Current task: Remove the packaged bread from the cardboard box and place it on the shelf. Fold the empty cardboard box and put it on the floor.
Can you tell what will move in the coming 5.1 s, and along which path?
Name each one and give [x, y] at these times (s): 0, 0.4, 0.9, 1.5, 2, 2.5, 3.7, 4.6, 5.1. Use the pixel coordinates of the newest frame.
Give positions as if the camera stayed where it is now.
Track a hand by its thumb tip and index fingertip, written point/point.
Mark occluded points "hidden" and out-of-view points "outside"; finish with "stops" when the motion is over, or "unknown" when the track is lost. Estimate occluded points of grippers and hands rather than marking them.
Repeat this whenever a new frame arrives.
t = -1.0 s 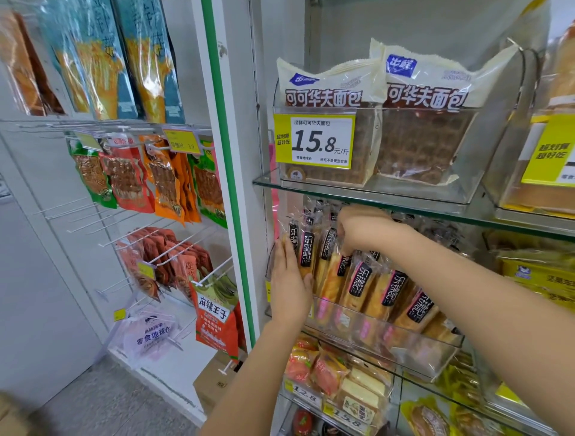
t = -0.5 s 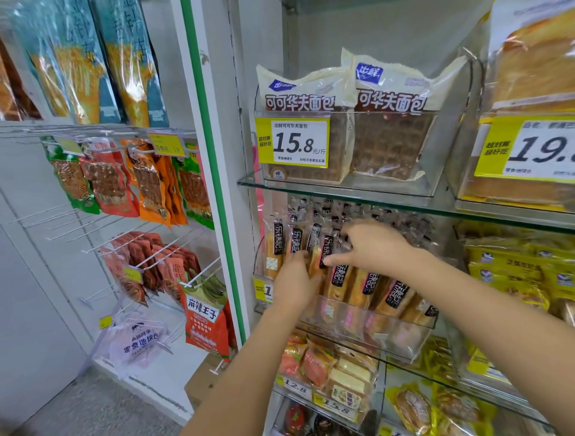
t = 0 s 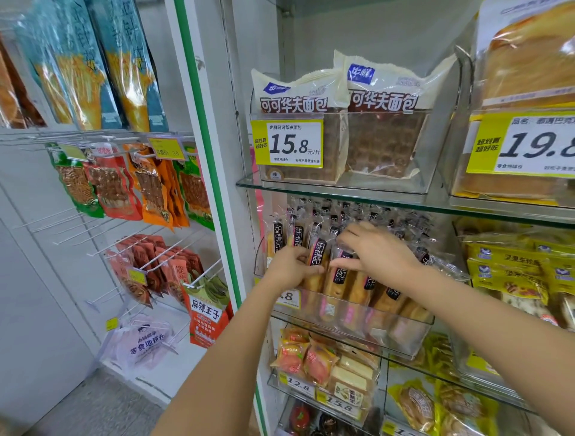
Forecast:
left hand: [324, 267]/[314, 263] [321, 269]/[307, 253] [392, 300]/[385, 238] [379, 295]/[363, 238] outside outside outside outside outside
right hand: [329, 263]/[342, 240] [333, 259]/[347, 231] [397, 271]/[406, 253] [397, 283]/[413, 242] outside outside outside outside outside

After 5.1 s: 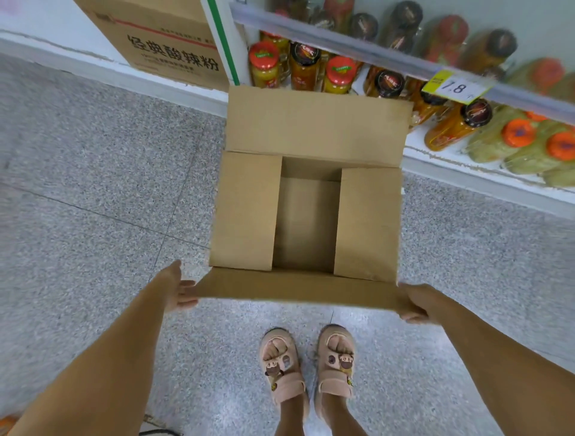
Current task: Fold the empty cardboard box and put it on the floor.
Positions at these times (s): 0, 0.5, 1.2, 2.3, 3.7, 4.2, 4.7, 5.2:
brown cardboard box with blue logo: [306, 214] [310, 199] [310, 196] [298, 217] outside outside outside outside
left hand: [179, 260]/[192, 279] [234, 236]/[235, 230] [228, 252]/[225, 251] [223, 216]/[208, 228] outside outside outside outside
right hand: [398, 283]/[399, 301] [393, 156]/[393, 160] [413, 121]/[404, 135] [386, 192]/[378, 212] outside outside outside outside

